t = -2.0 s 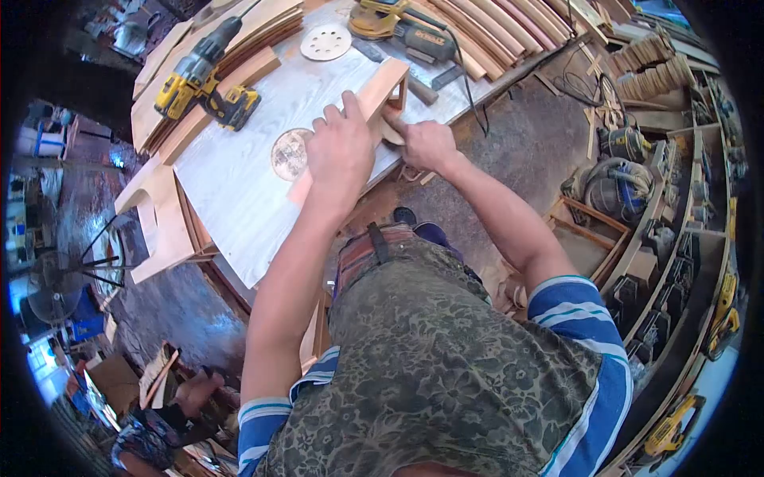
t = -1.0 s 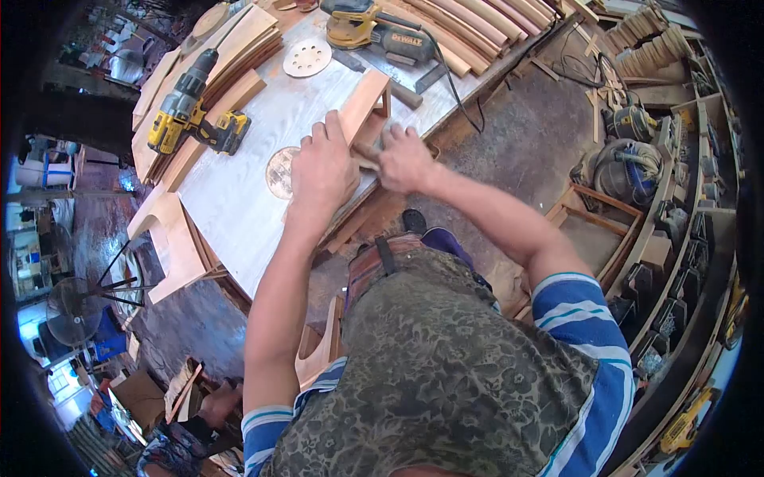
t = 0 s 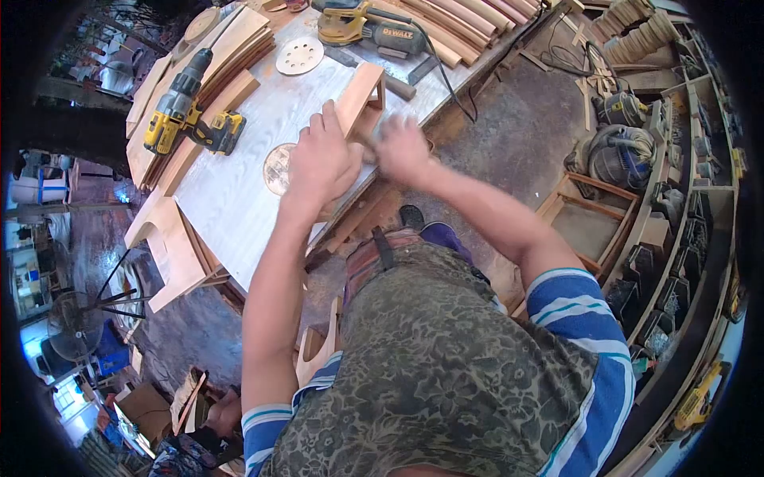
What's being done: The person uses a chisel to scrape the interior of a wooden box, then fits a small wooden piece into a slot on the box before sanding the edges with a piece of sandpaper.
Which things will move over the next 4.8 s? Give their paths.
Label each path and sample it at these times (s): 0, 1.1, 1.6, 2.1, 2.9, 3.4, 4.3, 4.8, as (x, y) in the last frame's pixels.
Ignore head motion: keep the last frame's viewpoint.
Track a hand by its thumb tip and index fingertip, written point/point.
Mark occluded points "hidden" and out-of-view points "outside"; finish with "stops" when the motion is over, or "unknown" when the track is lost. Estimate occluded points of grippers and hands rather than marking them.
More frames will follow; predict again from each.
shallow wooden box with slot: (351, 125) (337, 149) (341, 150) (357, 144) stops
folded piece of sandpaper: (366, 153) (375, 162) (388, 167) (383, 174) (393, 176) (386, 214) (387, 216) (391, 184)
left hand: (349, 144)/(325, 105) (346, 129)/(324, 105) (353, 131)/(329, 106) (362, 123)/(325, 106) (369, 131)/(342, 123) (370, 126)/(341, 118) (370, 128)/(334, 109) (366, 127)/(332, 111)
right hand: (379, 153)/(373, 135) (370, 159)/(372, 147) (381, 154)/(390, 150) (365, 162)/(379, 158) (363, 174)/(379, 168) (359, 197)/(369, 184) (357, 202)/(365, 182) (361, 189)/(379, 176)

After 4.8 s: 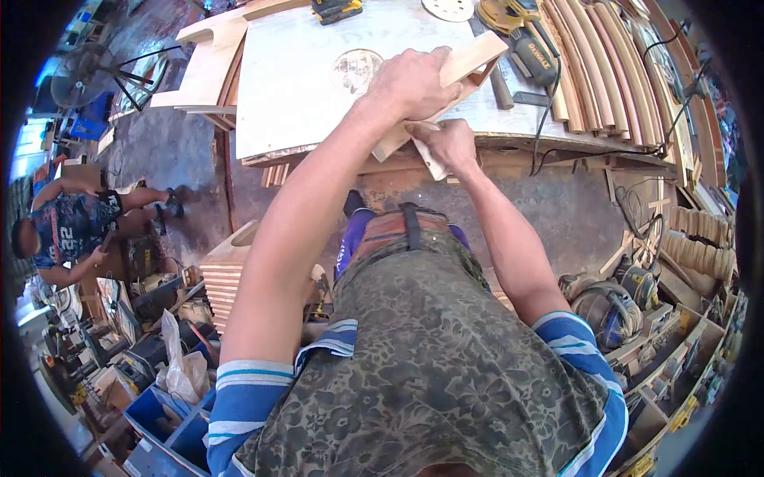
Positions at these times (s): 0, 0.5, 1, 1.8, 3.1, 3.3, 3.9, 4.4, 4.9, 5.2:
shallow wooden box with slot: (439, 98) (441, 93) (440, 97) (442, 98) (428, 94) (424, 90) (420, 85) (411, 82) (415, 87) (418, 86)
folded piece of sandpaper: (430, 155) (401, 174) (423, 171) hidden (452, 134) (444, 137) (448, 127) (442, 127) (467, 118) (446, 130)
left hand: (458, 89)/(441, 56) (458, 88)/(440, 50) (459, 91)/(443, 54) (460, 89)/(443, 52) (451, 78)/(434, 43) (448, 77)/(431, 42) (429, 64)/(418, 37) (423, 60)/(417, 38) (405, 51)/(410, 39) (409, 57)/(413, 35)
right hand: (405, 136)/(426, 142) (391, 140)/(414, 137) (403, 143)/(416, 135) (406, 136)/(417, 136) (435, 102)/(456, 112) (432, 101)/(455, 111) (440, 92)/(459, 106) (442, 95)/(460, 109) (460, 88)/(471, 107) (445, 97)/(458, 117)

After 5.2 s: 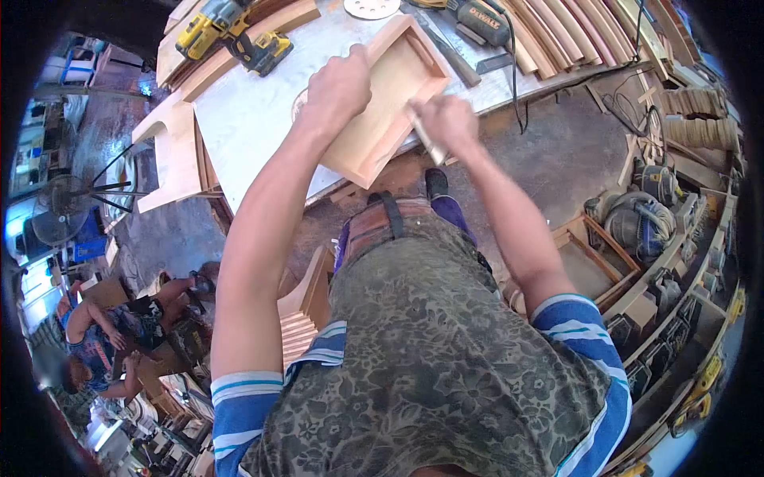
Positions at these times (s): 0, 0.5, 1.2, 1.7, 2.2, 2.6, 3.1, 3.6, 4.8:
shallow wooden box with slot: (382, 105) (383, 100) (388, 101) (385, 106) (387, 106) (387, 105) (374, 100) (335, 92) (363, 69)
folded piece of sandpaper: (426, 134) (438, 113) (412, 167) (417, 161) (423, 155) (422, 158) (402, 176) (443, 160) (420, 150)
left hand: (360, 81)/(353, 56) (362, 85)/(352, 53) (363, 82)/(357, 60) (371, 76)/(363, 52) (374, 76)/(365, 52) (372, 81)/(362, 52) (341, 157)/(299, 122) (280, 92)/(252, 75) (320, 46)/(301, 16)
right hand: (412, 102)/(432, 114) (421, 88)/(436, 106) (388, 139)/(412, 131) (413, 110)/(428, 107) (400, 132)/(419, 124) (398, 132)/(413, 129) (376, 154)/(401, 154) (414, 131)/(425, 145) (399, 127)/(420, 127)

